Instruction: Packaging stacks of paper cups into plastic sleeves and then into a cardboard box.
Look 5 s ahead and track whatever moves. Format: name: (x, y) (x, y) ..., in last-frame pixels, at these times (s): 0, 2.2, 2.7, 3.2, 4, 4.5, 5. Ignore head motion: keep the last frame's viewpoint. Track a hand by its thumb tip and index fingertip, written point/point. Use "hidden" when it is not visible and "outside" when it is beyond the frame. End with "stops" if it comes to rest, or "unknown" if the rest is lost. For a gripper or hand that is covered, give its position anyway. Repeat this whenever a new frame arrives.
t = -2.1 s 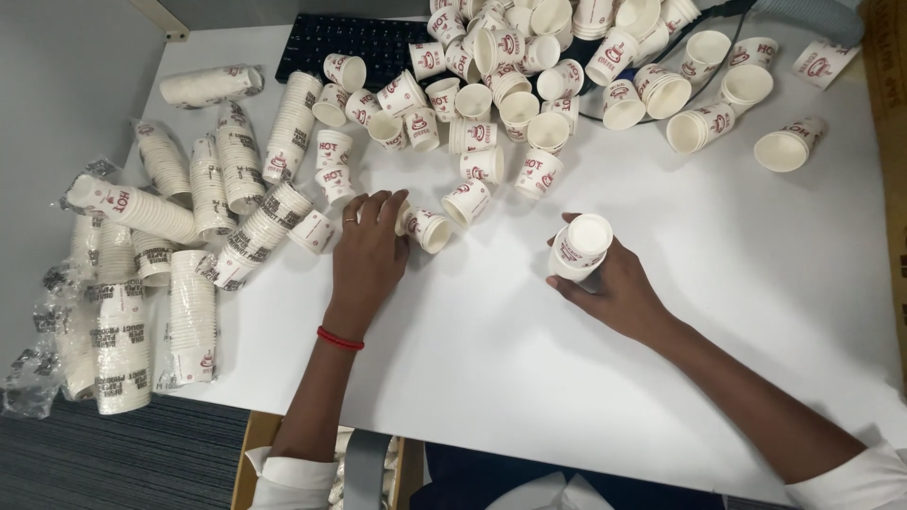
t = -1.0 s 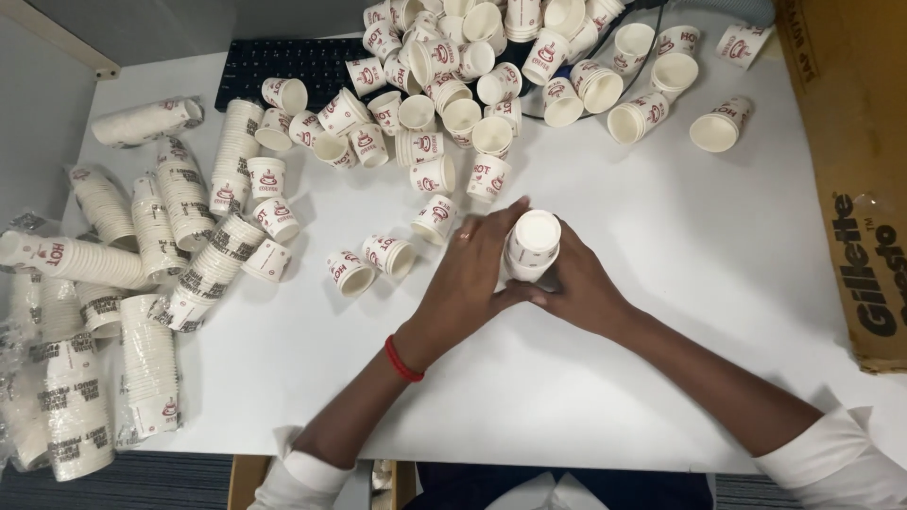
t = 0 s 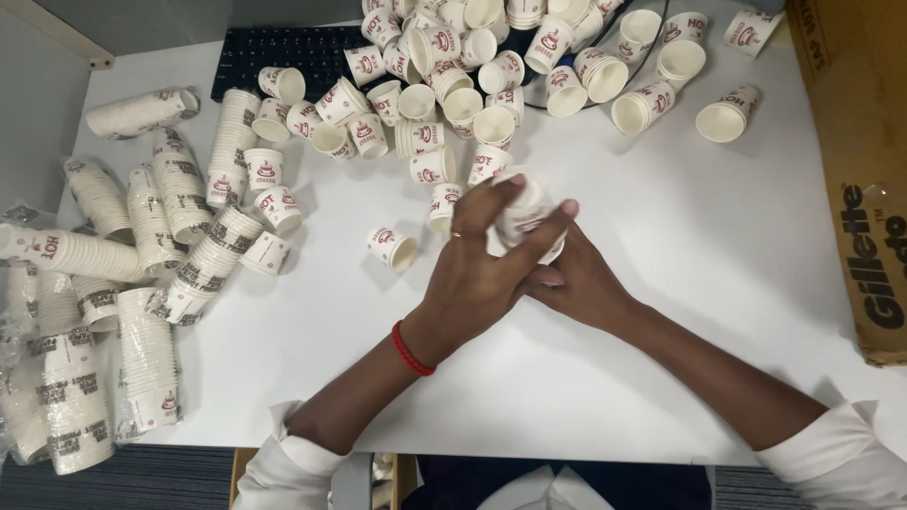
tall stack of paper cups: (533, 234) (543, 256) stops
white printed paper cup: (522, 205) (546, 244) stops
clear printed plastic sleeve: outside outside outside (134, 338) (538, 406) (566, 423) (505, 419)
left hand: (551, 257)/(563, 206) (193, 291)/(90, 355) outside (163, 322)/(214, 308) (530, 355)/(533, 329) (530, 369)/(512, 357) (549, 380)/(555, 357)

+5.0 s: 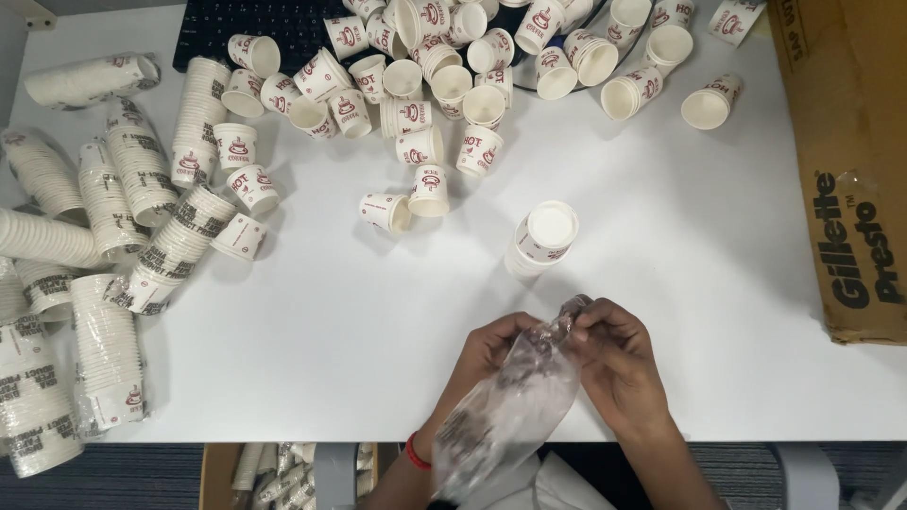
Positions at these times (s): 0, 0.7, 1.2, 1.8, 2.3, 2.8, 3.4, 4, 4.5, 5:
tall stack of paper cups: (541, 239) (541, 239) (541, 239) (541, 239) (545, 263) (558, 216) (567, 259) (603, 292) (595, 312) hidden
clear printed plastic sleeve: (507, 404) (524, 299) (701, 353) (561, 221) (553, 246) (562, 201) (576, 251) (609, 288) (607, 303) hidden
left hand: (548, 364)/(554, 340) (524, 362)/(513, 290) (516, 272)/(489, 259) (498, 287)/(512, 269) (504, 285)/(508, 274) (568, 321)/(543, 273) (529, 312)/(508, 323) (593, 351)/(595, 332) (618, 349)/(631, 319) (481, 336)/(503, 321)
right hand: (579, 339)/(584, 329) (583, 330)/(582, 323) (617, 287)/(610, 269) (571, 287)/(558, 271) (569, 292)/(571, 266) (590, 286)/(594, 261) (563, 348)/(567, 342) (667, 332)/(662, 329) (626, 330)/(627, 327) (605, 352)/(646, 307)

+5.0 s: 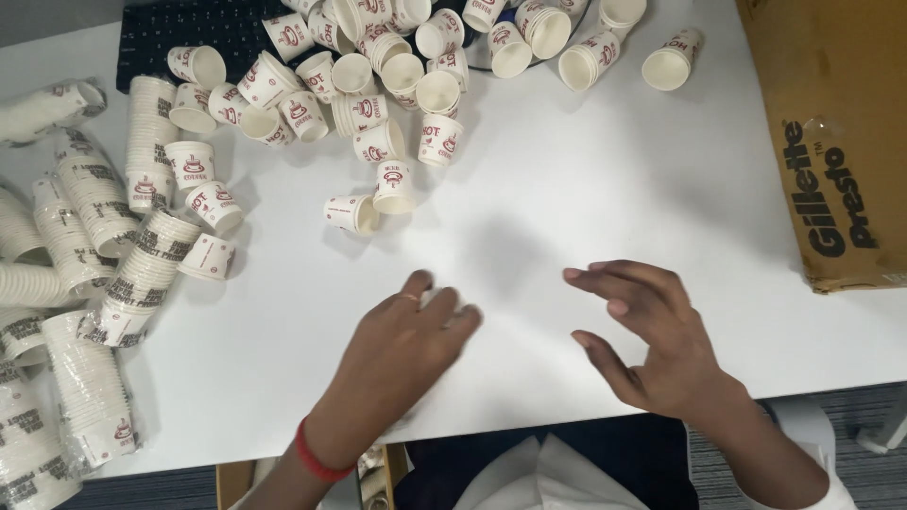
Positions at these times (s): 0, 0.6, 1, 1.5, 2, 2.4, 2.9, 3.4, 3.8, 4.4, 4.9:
Gillette cardboard box: (833, 144) (833, 144) (833, 144) (892, 128) (871, 167) (885, 175) outside (901, 131) outside outside outside
handful of paper cups: hidden hidden hidden hidden hidden hidden hidden outside outside outside (508, 103)
left hand: (447, 333)/(467, 314) (436, 410)/(429, 351) (535, 410)/(537, 361) (553, 387)/(556, 355) (558, 386)/(561, 357) (523, 360)/(530, 338) outside outside outside outside outside
right hand: (570, 336)/(598, 291) (905, 258)/outside outside (714, 256)/(738, 232) (742, 281)/(751, 266) (757, 312)/(752, 277) (704, 301)/(677, 269) (713, 306)/(709, 264) (706, 289)/(701, 254) (717, 294)/(705, 249) (705, 304)/(703, 274)

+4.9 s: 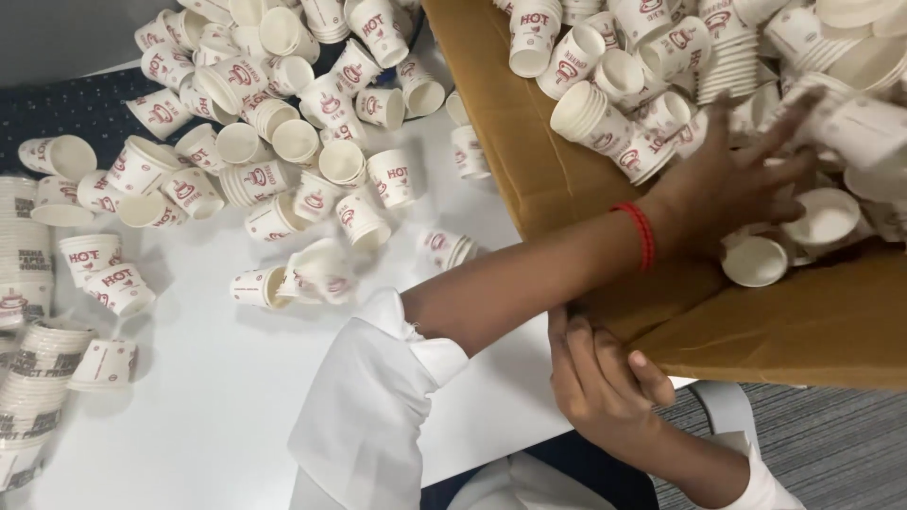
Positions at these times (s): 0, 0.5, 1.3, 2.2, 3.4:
Gillette cardboard box: (680, 191) (682, 195) (690, 206) (706, 178) (725, 163)
handful of paper cups: (680, 71) (680, 75) (279, 94) (226, 142) (226, 142)
left hand: (745, 229)/(805, 207) (718, 149)/(740, 111) (411, 27)/(403, 37) (531, 412)/(531, 364) (656, 209)/(757, 220)
right hand: (578, 337)/(571, 309) (583, 340)/(572, 302) (596, 333)/(577, 289) (629, 288)/(632, 306) (838, 353)/(785, 343)

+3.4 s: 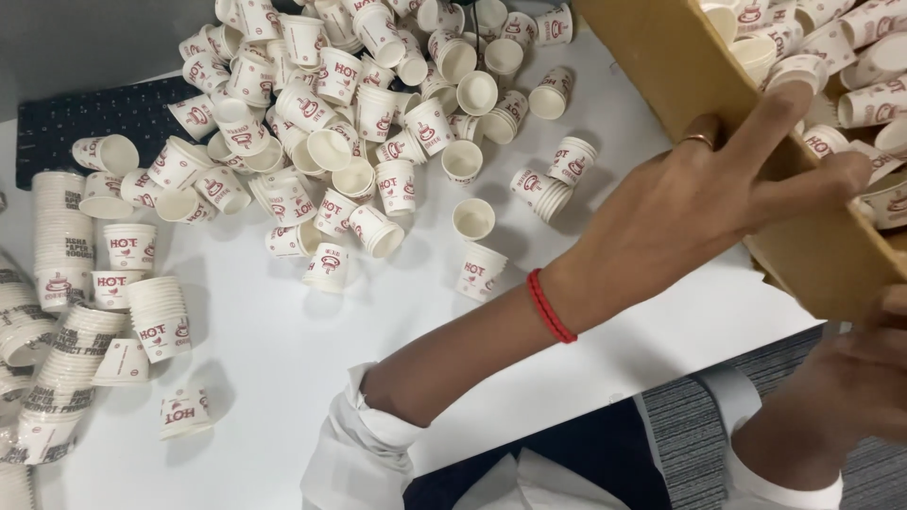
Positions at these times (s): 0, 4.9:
Gillette cardboard box: (787, 127) (719, 106)
left hand: (715, 174)/(829, 165) (533, 370)/(532, 330)

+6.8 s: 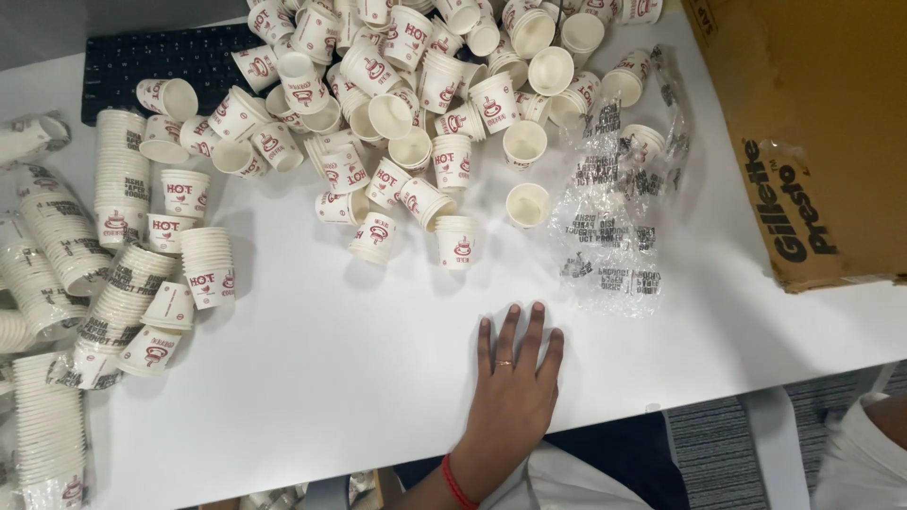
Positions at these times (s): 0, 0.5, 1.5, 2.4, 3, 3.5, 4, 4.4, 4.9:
short stack of paper cups: (455, 242) (455, 242) (463, 240) (503, 252) stops
white printed paper cup: (527, 205) (527, 205) (507, 211) (506, 246) (509, 243) hidden hidden hidden hidden
few nested paper cups: (427, 203) (427, 203) (427, 203) (427, 203) (415, 207) (470, 210) (509, 243) (509, 243) hidden
short stack of paper cups: (601, 194) (601, 194) (601, 194) (601, 194) (542, 169) (489, 239) hidden hidden hidden
white printed paper cup: (452, 162) (452, 162) (452, 162) (452, 162) (452, 162) (452, 162) (452, 162) (450, 160) (511, 243)
white printed paper cup: (524, 143) (524, 143) (524, 143) (524, 143) (524, 143) (524, 143) (495, 172) (545, 183) (558, 173)
left hand: (549, 380)/(553, 333) (551, 384)/(556, 338) (488, 281)/(479, 241) (521, 307)/(467, 210) (445, 217)/(421, 203) (486, 224)/(452, 204) (461, 223)/(449, 183) (465, 176)/(447, 141) (553, 279)/(505, 187)

